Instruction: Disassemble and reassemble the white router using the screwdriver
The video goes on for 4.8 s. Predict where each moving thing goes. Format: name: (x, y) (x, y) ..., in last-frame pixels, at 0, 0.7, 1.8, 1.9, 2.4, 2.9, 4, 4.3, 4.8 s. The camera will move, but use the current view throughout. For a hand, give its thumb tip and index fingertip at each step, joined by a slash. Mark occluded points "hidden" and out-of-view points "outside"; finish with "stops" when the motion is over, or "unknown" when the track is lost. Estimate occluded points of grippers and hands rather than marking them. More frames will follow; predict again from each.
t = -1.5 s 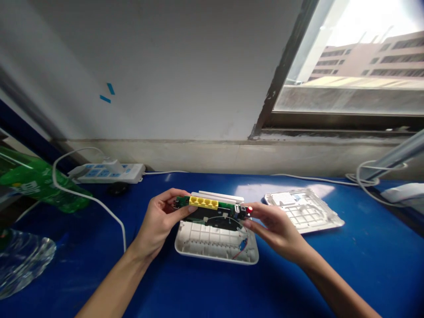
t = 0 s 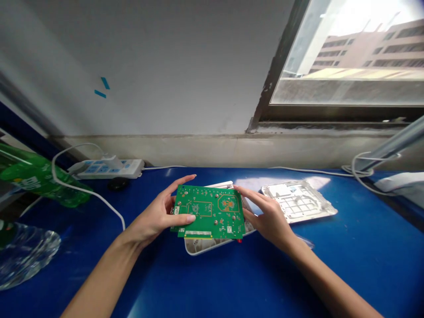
green circuit board: (209, 213) (208, 200) (212, 209) (213, 211) (216, 218) (208, 217) (204, 216) (206, 210) (210, 221)
left hand: (197, 214)/(193, 175) (191, 202)/(176, 222) (195, 215)/(202, 202) (196, 216)/(204, 202) (204, 226)/(210, 206) (196, 200)/(194, 196) (191, 201)/(185, 198) (190, 200)/(184, 198) (196, 206)/(190, 205)
right hand: (241, 205)/(234, 186) (236, 203)/(234, 213) (244, 198)/(245, 206) (247, 198)/(247, 207) (251, 215)/(253, 213) (242, 207)/(236, 204) (237, 206)/(231, 206) (241, 203)/(233, 201) (234, 207)/(230, 204)

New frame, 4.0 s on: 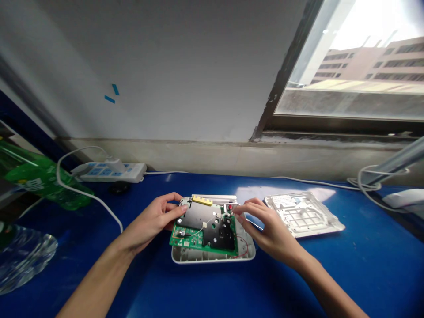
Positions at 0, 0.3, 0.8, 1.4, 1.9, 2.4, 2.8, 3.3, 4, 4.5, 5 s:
green circuit board: (205, 226) (207, 220) (211, 231) (210, 232) (203, 234) (205, 235) (206, 233) (205, 232) (207, 230) stops
left hand: (192, 210)/(187, 206) (192, 209)/(185, 206) (198, 216)/(192, 214) (194, 215)/(189, 214) (183, 208)/(184, 200) (180, 229)/(189, 201) (181, 229)/(189, 201) (182, 231)/(190, 200) (185, 227)/(194, 195) (184, 227)/(196, 197) (187, 225)/(193, 195)
right hand: (240, 217)/(233, 217) (243, 214)/(236, 211) (236, 218)/(232, 214) (232, 216)/(232, 215) (233, 214)/(231, 217) (230, 216)/(226, 216) stops

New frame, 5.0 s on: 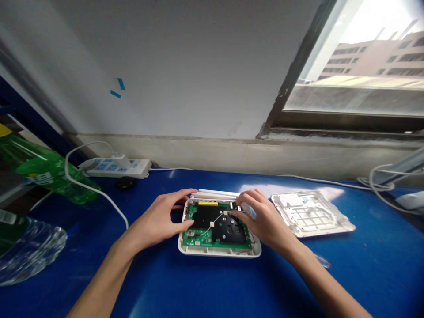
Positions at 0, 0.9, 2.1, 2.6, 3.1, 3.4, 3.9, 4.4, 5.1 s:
white perforated router cover: (312, 214) (312, 214) (309, 218) (307, 215) (292, 205) (225, 200) (194, 209) (190, 202) (191, 202)
left hand: (194, 221)/(199, 191) (196, 234)/(204, 196) (271, 267)/(271, 215) (310, 258)/(297, 221) (301, 219)/(269, 176) (211, 191)/(204, 175) (175, 192)/(174, 176) (169, 194)/(165, 171) (173, 192)/(168, 169)
right hand: (234, 211)/(237, 208) (235, 220)/(234, 207) (297, 198)/(303, 190) (298, 195)/(303, 194) (292, 182)/(289, 182) (274, 193)/(273, 197) (259, 213)/(250, 221) (225, 195)/(221, 195) (216, 192)/(217, 195)

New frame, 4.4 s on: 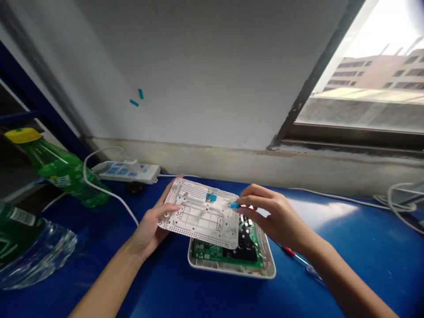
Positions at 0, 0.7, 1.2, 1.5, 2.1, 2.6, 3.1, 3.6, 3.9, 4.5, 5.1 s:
white perforated router cover: (201, 213) (203, 213) (205, 212) (206, 213) (210, 218) (204, 196) (218, 225) (236, 233) (232, 238) (231, 239) (236, 243)
left hand: (181, 203)/(176, 179) (186, 202)/(179, 177) (186, 202)/(175, 177) (187, 202)/(174, 176) (191, 207)/(184, 177) (156, 188)/(178, 174) (194, 205)/(188, 181) (197, 207)/(198, 188) (204, 218)/(209, 206) (213, 266)/(219, 214) (218, 274)/(224, 216)
right hand: (239, 208)/(234, 208) (228, 204)/(229, 206) (230, 199)/(227, 200) (230, 201)/(228, 200) (230, 206)/(227, 206) (231, 200)/(227, 191) (243, 237)/(235, 219) (256, 276)/(246, 214) (252, 288)/(238, 223) (242, 256)/(234, 224) (245, 252)/(236, 227)

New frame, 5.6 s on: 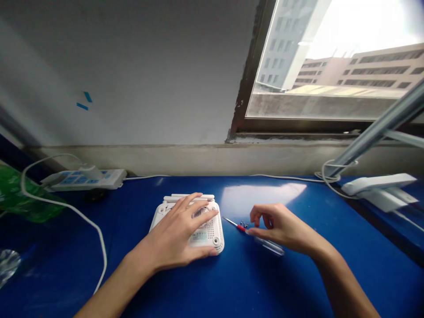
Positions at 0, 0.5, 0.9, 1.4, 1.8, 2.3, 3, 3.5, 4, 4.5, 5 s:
clear screwdriver handle: (270, 246) (269, 242) (270, 237) (276, 226) (290, 215) (286, 216) (273, 212) (251, 215) (242, 222) (247, 218) (258, 211)
screwdriver shaft with red collar: (239, 227) (244, 230) (247, 226) (251, 224) (266, 212) (263, 210) (251, 205) (231, 208) (221, 217) (227, 210) (237, 202)
small dark screw: hidden hidden hidden hidden (242, 222) (233, 217) (217, 208) (195, 215) (195, 218) (197, 210) (208, 215)
left hand: (212, 254)/(219, 214) (236, 225)/(237, 231) (240, 221)/(242, 225) (247, 237)/(247, 218) (241, 225)/(242, 221) (239, 219)/(237, 223) (214, 210)/(217, 211) (191, 218)/(195, 217) (193, 220)/(196, 222) (196, 213)/(200, 213) (209, 208)/(211, 214)
right hand: (248, 230)/(255, 227) (265, 245)/(265, 241) (259, 237)/(257, 233) (259, 226)/(257, 233) (271, 213)/(273, 222) (267, 214)/(269, 220) (255, 207)/(255, 212) (235, 211)/(235, 218) (226, 221)/(226, 227) (230, 214)/(230, 220) (241, 206)/(240, 211)

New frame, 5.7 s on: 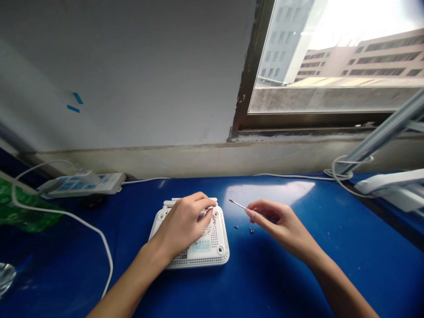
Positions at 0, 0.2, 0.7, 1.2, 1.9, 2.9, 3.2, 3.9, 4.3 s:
clear screwdriver handle: (268, 217) (264, 222) (250, 227) (247, 217) (240, 223) (252, 225) (270, 224) (265, 225) (263, 237)
screwdriver shaft with red collar: (242, 207) (237, 217) (209, 209) (210, 216) (211, 224) (227, 225) (249, 232) (242, 233) (240, 240)
left hand: (213, 208)/(221, 206) (222, 217)/(225, 206) (199, 199)/(201, 205) (200, 223)/(220, 208) (211, 226)/(219, 222) (216, 246)/(211, 198) (200, 218)/(203, 207) (201, 221)/(205, 215) (201, 222)/(206, 217)
right hand: (247, 212)/(246, 216) (242, 223)/(242, 226) (234, 230)/(235, 225) (240, 222)/(241, 218) (234, 229)/(230, 220) (238, 227)/(236, 222) (259, 227)/(257, 227) (253, 228)/(253, 229) (246, 244)/(241, 242)

